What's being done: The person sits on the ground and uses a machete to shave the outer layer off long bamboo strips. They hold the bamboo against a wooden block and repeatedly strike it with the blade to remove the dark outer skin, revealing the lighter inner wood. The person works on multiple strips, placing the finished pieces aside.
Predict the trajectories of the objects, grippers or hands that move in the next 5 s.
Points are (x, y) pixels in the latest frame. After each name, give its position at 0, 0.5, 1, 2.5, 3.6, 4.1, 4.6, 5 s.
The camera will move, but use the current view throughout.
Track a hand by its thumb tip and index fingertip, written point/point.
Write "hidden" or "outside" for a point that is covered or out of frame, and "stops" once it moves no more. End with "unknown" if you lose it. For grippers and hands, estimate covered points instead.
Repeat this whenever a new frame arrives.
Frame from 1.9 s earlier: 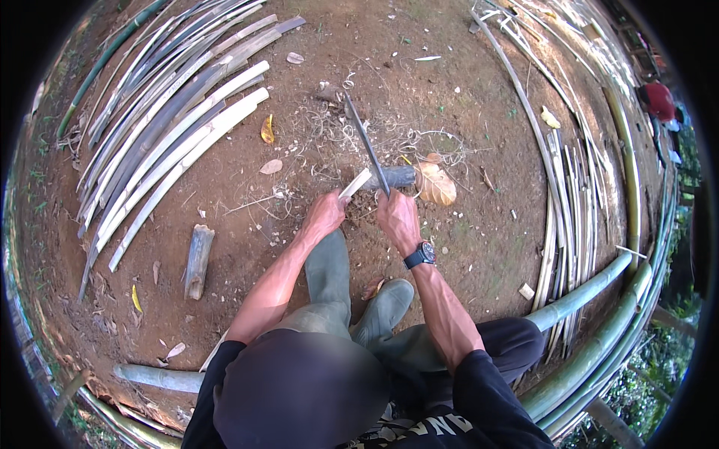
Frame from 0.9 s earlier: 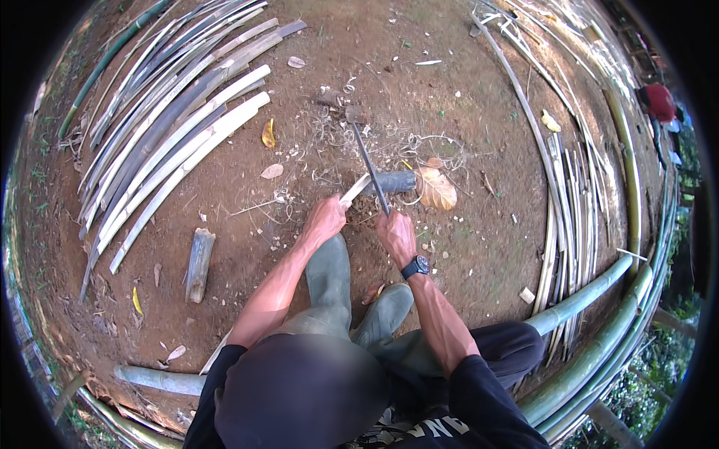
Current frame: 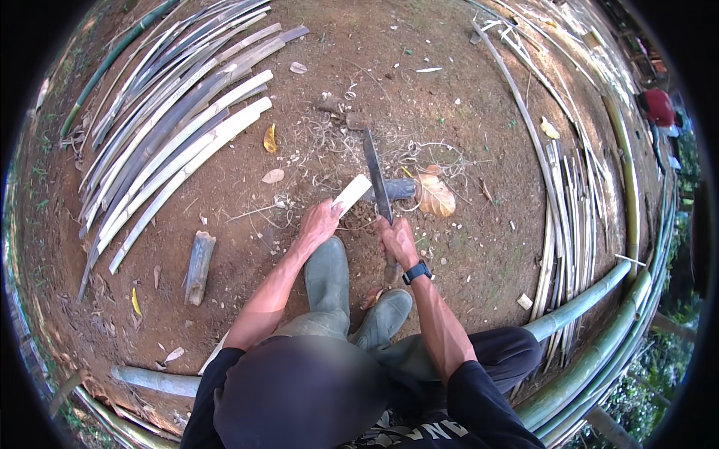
long bamboo strip with dark outer skin: (284, 272) (279, 264) (270, 259) (231, 215) (222, 200) (227, 205) (224, 191) (226, 180)
left hand: (342, 202)/(330, 213) (346, 195)/(331, 193) (335, 205)/(325, 222) (354, 206)/(325, 202) (353, 205)/(321, 200) (352, 204)/(323, 198) (353, 199)/(319, 201) (353, 197)/(319, 196)
right hand: (381, 217)/(378, 229) (380, 218)/(379, 232) (380, 219)/(378, 233) (390, 216)/(395, 223) stops

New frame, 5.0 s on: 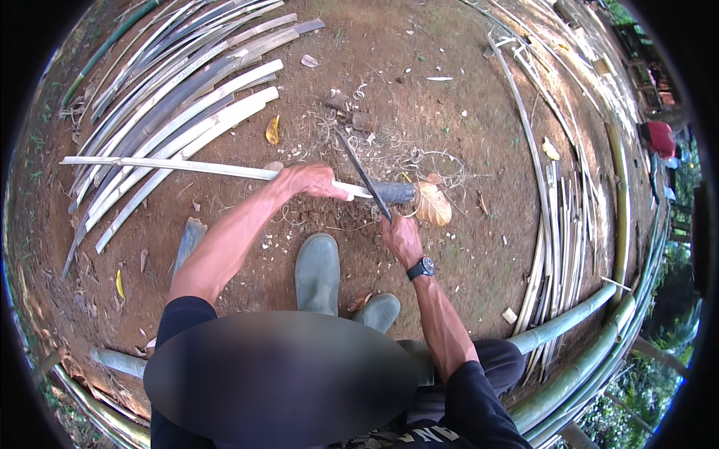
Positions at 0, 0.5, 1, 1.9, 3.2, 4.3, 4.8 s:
machete with wooden handle: (377, 199) (376, 200) (377, 203) (379, 193) (378, 178) (382, 189) (376, 192)
long bamboo strip with dark outer skin: (222, 169) (224, 183) (241, 207) (246, 228) (252, 248) (268, 267) (265, 279)
left hand: (350, 199)/(315, 194) (343, 206)/(311, 202) (330, 203)/(317, 199) (338, 193)/(330, 194) (336, 204)/(330, 204) (338, 200)/(332, 204) (339, 201)/(333, 211)

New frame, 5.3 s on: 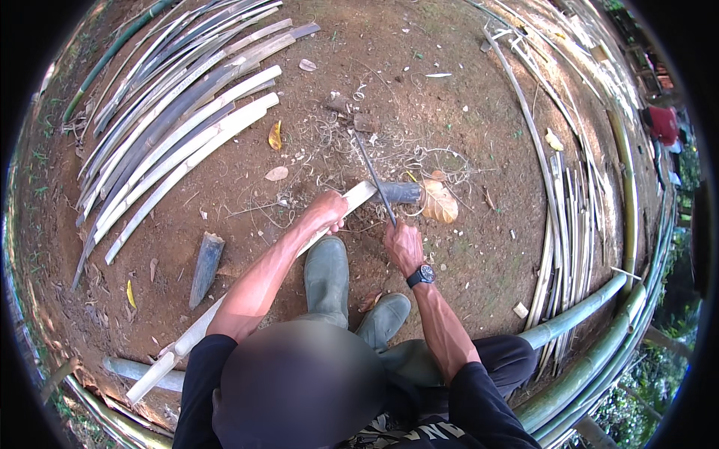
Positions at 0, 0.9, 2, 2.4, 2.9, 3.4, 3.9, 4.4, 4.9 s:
machete with wooden handle: (384, 200) (385, 204) (386, 206) (392, 203) (392, 208) stops
long bamboo strip with dark outer skin: (258, 283) (258, 282) (260, 263) (253, 249) (157, 312) (161, 319) (234, 268) (398, 238) (411, 267)
left hand: (344, 200)/(339, 209) (345, 201)/(339, 209) (341, 202)/(338, 204) (329, 195)/(313, 209) (152, 188)/(217, 208) (181, 301)/(167, 279) (245, 277)/(205, 207) (295, 264)/(264, 226) (321, 280)/(285, 241)
right hand: (390, 223)/(395, 229) (392, 225)/(397, 233) (385, 221)/(389, 243) (399, 207)/(408, 209) (263, 192)/(270, 162) (410, 146)/(374, 127) (653, 213)/(639, 182) (610, 209)/(596, 197) (622, 232)/(608, 217)

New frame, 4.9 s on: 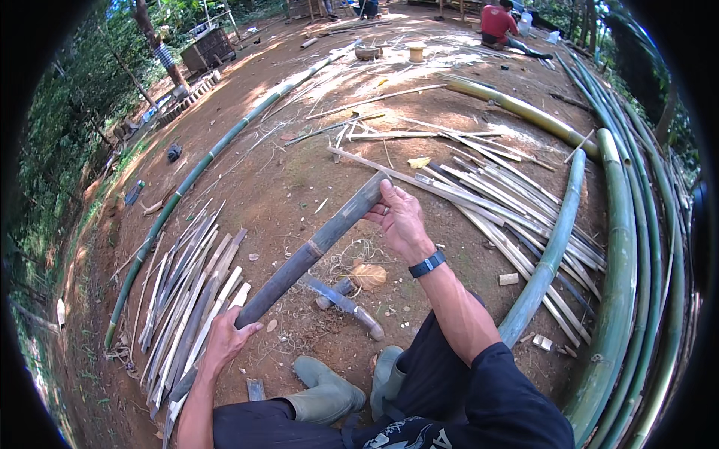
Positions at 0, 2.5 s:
long bamboo strip with dark outer skin: (270, 294) (226, 295)
left hand: (265, 327)/(246, 319) (235, 273)/(232, 281)

